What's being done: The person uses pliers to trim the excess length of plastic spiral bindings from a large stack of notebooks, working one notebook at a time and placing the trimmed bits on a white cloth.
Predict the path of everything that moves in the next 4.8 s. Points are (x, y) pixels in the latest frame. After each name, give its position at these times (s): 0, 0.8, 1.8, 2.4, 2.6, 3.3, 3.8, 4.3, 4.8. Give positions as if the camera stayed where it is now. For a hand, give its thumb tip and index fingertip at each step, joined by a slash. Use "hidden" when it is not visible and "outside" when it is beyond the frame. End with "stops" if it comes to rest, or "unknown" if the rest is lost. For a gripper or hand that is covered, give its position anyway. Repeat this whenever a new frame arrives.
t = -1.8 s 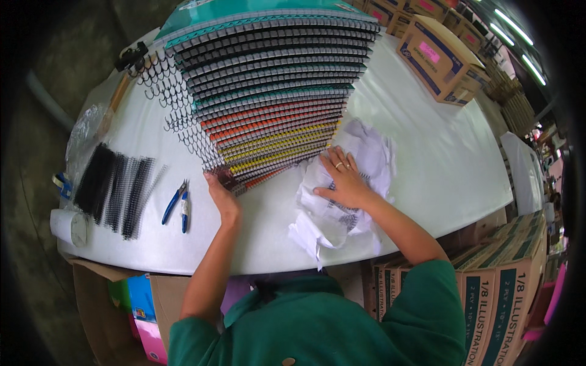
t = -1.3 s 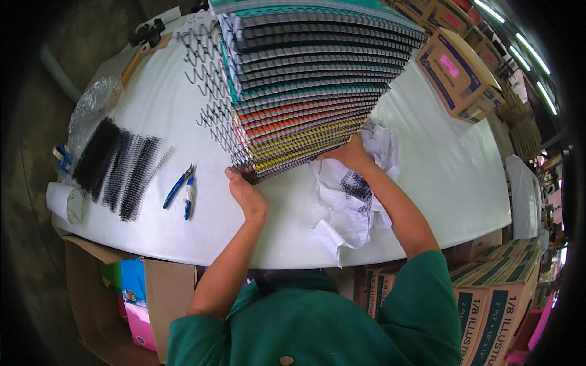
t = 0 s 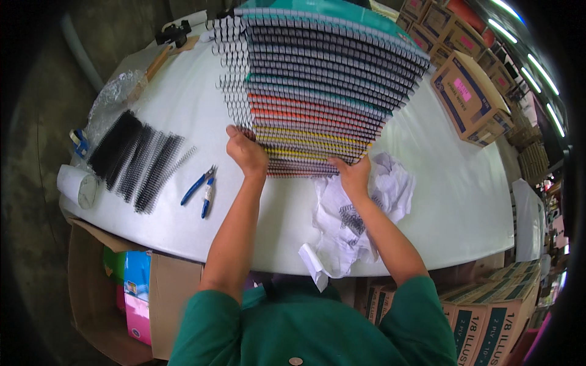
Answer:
stack of spiral notebooks: (320, 90) (325, 74) (302, 93) stops
blue-handled cutting pliers: (203, 187) (203, 187) (202, 199) (244, 143) (263, 136) (268, 134) (271, 132) (260, 128) (271, 125)
left hand: (230, 125)/(248, 137) (222, 21)/(237, 47) (210, 168)/(185, 147) (223, 129)/(266, 119) (241, 118)/(292, 112) (245, 111)/(288, 115) (245, 107)/(291, 114) (245, 103)/(283, 117) (256, 103)/(297, 113)
right hand: (326, 159)/(347, 138) (390, 88)/(410, 72) (380, 21)/outside (243, 89)/(240, 76) (243, 87)/(239, 76) (237, 81)/(234, 77) (237, 79)/(232, 74) (242, 80)/(230, 70) (249, 60)/(240, 47)

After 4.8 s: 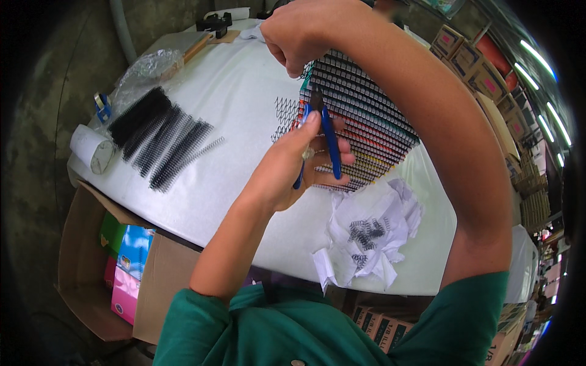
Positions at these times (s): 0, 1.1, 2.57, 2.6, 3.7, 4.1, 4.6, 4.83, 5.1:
blue-handled cutting pliers: (318, 133) (324, 116) (337, 108) (336, 108) (346, 101) (358, 96) (301, 162) (255, 181) (256, 182)
bunch of black spiral offcuts: hidden (304, 65) (292, 55) (291, 54) (275, 36) (271, 27) (358, 153) (377, 192) (371, 218)
left hand: (310, 110)/(340, 128) (305, 84)/(343, 110) (303, 66)/(347, 96) (299, 66)/(344, 96) (295, 63)/(348, 90) (312, 48)/(356, 79) (271, 136)/(311, 158) (241, 162)/(271, 178) (242, 162)/(272, 178)
right hand: (310, 70)/(302, 55) (294, 69)/(290, 56) (280, 54)/(281, 41) (279, 53)/(281, 40) (264, 30)/(271, 25) (261, 19)/(269, 19) (414, 54)/(402, 20) (368, 196)/(378, 190) (373, 208)/(379, 201)

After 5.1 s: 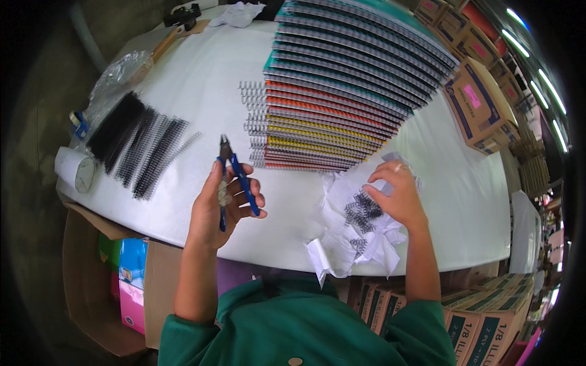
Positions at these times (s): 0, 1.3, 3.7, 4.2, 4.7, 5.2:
blue-handled cutting pliers: (232, 178) (263, 128) (268, 93) (261, 102) (274, 91) (272, 96)
left hand: (214, 159)/(250, 171) (238, 102)/(295, 113) (280, 90)/(273, 100) (243, 70)/(293, 88) (270, 76)/(286, 97) (262, 64)/(294, 85)
right hand: (367, 188)/(373, 180) (341, 84)/(331, 3) (328, 61)/(333, 4) (323, 48)/(332, 1) (321, 48)/outside (321, 40)/outside

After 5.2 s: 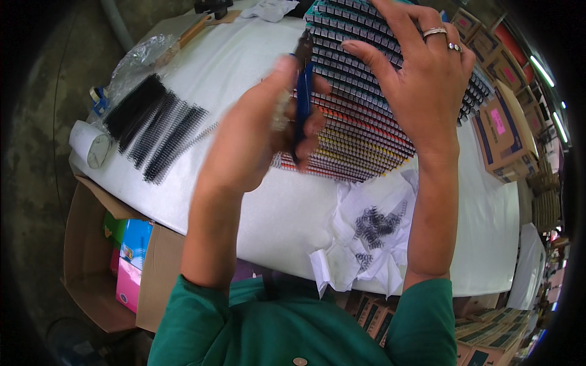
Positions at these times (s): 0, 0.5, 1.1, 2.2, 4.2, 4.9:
blue-handled cutting pliers: (298, 96) (293, 88) (301, 98) (302, 87) (298, 168) (300, 166)
left hand: (290, 61)/(322, 87) (255, 49)/(335, 59) (291, 49)/(330, 83) (296, 42)/(334, 89) (285, 149)/(318, 164) (287, 145)/(316, 167)
right hand: (356, 43)/(378, 1) (359, 30)/(382, 1) (366, 28)/(384, 4) (364, 19)/(370, 3) (285, 123)/(283, 113) (286, 108)/(279, 101)

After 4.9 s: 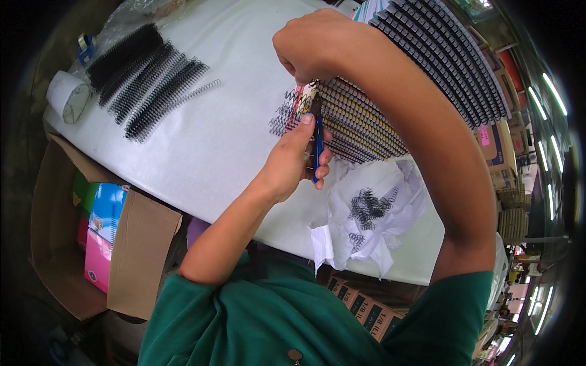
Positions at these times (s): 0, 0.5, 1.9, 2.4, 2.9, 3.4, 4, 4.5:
blue-handled cutting pliers: (315, 137) (314, 134) (316, 126) (321, 125) (321, 117) (325, 125) (324, 110) (332, 106)
bunch of black spiral offcuts: hidden hidden hidden (301, 72) (300, 68) (299, 65) (298, 63) (299, 60)
left hand: (307, 113)/(329, 141) (305, 107)/(333, 133) (306, 98)/(335, 128) (309, 91)/(340, 126) (311, 80)/(343, 116) (316, 85)/(344, 123) (314, 74)/(342, 111) (320, 66)/(355, 104)
right hand: (312, 75)/(303, 66) (309, 70)/(303, 65) (310, 78)/(301, 71) (308, 68)/(302, 54) (309, 64)/(301, 50) (309, 64)/(301, 49) (309, 59)/(299, 45) (306, 54)/(298, 42)

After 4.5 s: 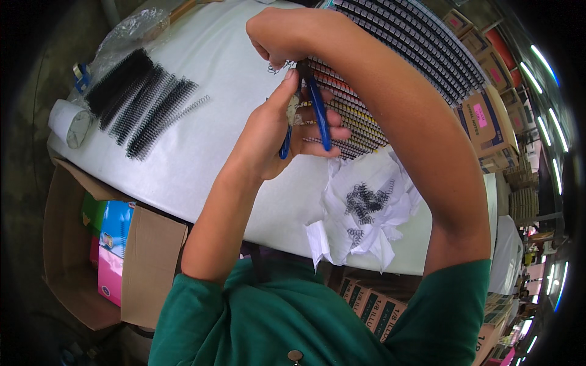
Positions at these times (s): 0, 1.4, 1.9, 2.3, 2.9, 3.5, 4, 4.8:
blue-handled cutting pliers: (305, 105) (266, 122) (296, 110) (294, 87) (293, 114) (291, 123) (287, 100) (291, 133)
bunch of black spiral offcuts: (276, 67) (381, 185) hidden hidden hidden hidden hidden hidden
left hand: (286, 69)/(328, 100) (245, 98)/(290, 116) (272, 81)/(322, 99) (299, 85)/(293, 103) (280, 81)/(314, 107) (278, 90)/(316, 118) (293, 97)/(292, 117) (277, 105)/(317, 123)
right hand: (280, 61)/(272, 51) (403, 160)/(415, 147) (383, 96)/(448, 94) (378, 99)/(449, 97) (379, 99)/(441, 98) (369, 106)/(446, 100) (369, 106)/(446, 103) (365, 115)/(452, 108)

